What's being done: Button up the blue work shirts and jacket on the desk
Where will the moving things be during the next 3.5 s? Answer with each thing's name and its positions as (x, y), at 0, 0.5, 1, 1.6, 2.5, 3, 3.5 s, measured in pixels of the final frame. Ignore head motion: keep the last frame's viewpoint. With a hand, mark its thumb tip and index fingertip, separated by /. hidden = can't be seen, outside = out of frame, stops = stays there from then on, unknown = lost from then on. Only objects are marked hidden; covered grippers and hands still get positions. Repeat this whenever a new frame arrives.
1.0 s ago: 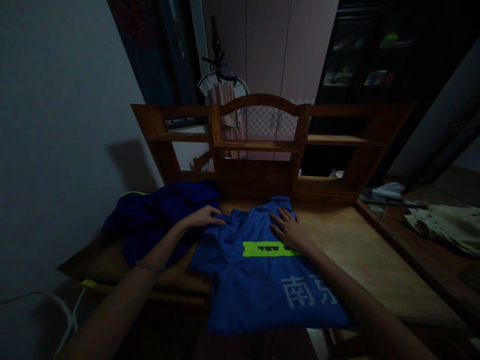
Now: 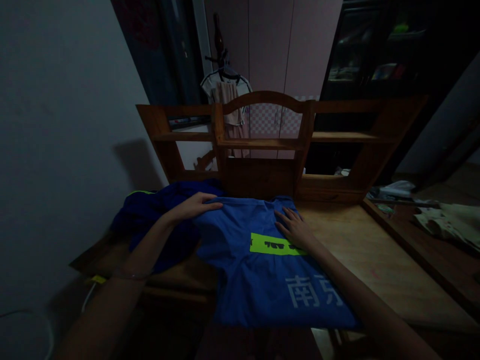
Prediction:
light blue work shirt with neon stripe: (275, 262) (273, 262) (273, 261) (274, 262) (377, 261) (379, 260) (384, 264)
left hand: (221, 206)/(223, 209) (226, 210)/(226, 203) (246, 228)/(248, 214) (242, 319)/(275, 288) (400, 342)/(392, 291) (412, 352)/(394, 297) outside/(401, 312)
right hand: (278, 224)/(277, 212) (278, 224)/(277, 210) (283, 223)/(283, 209) (303, 215)/(302, 214) unknown

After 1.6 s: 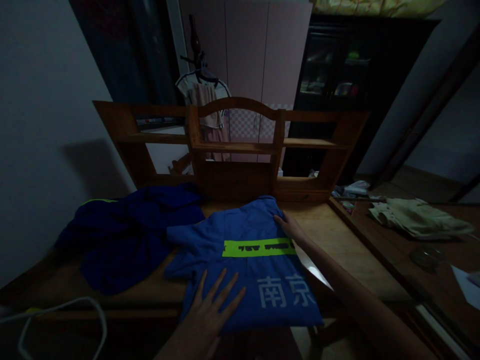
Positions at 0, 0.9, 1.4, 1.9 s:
light blue work shirt with neon stripe: (249, 264) (335, 251) (338, 251) (341, 253)
left hand: (216, 327)/(248, 290) (352, 319)/(345, 276) (360, 325)/(347, 281) (370, 340)/(352, 293)

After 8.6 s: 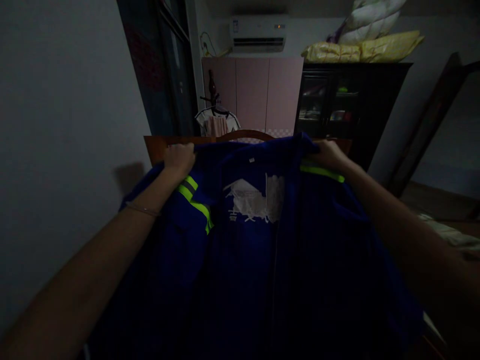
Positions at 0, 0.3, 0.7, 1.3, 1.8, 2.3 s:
dark blue work jacket with reflective stripes: (259, 260) (252, 249) (253, 248) (251, 240) (253, 240) (252, 248)
left hand: (197, 152)/(191, 152) (209, 173)/(205, 173) (213, 192)/(211, 188) (226, 186)/(223, 189) (241, 174)/(237, 172) (236, 230)/(229, 223)
right hand: (309, 150)/(312, 151) (294, 175)/(293, 173) (286, 193)/(287, 189) (287, 190)/(287, 187) (281, 191)/(284, 176) (272, 234)/(276, 223)

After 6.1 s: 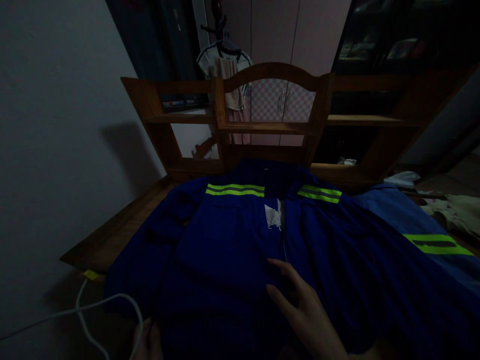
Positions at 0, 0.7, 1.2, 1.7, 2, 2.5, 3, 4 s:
dark blue work jacket with reflective stripes: (270, 255) (269, 255) (264, 259) (265, 254) (266, 252) (269, 247) (270, 239) (272, 246)
right hand: (274, 285)/(273, 262) (279, 248)/(286, 263) (259, 193)/(263, 199) (265, 190)/(268, 192) (267, 192)/(268, 193) (269, 189)/(268, 191) (270, 190)/(269, 192) (301, 175)/(313, 179)

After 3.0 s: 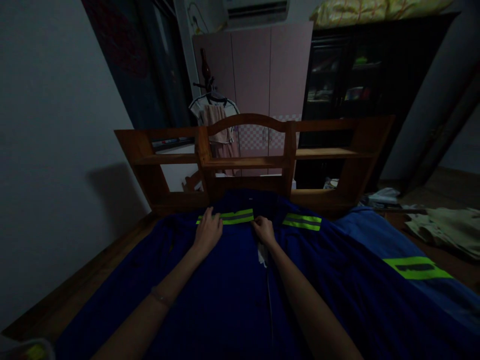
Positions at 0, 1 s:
left hand: (221, 221)/(220, 215) (241, 230)/(236, 220)
right hand: (253, 222)/(253, 223) (280, 205)/(292, 208)

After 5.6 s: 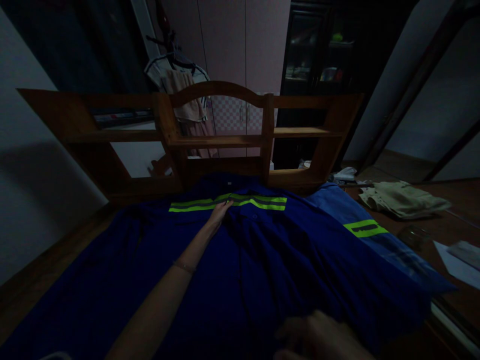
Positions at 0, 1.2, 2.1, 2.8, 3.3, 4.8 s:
dark blue work jacket with reflective stripes: (233, 265) (233, 257) (239, 260) stops
left hand: (235, 202)/(236, 201) (231, 202)/(233, 201) (233, 206)/(231, 200) (232, 199)/(239, 192) (243, 211)/(246, 196) (228, 202)/(233, 204)

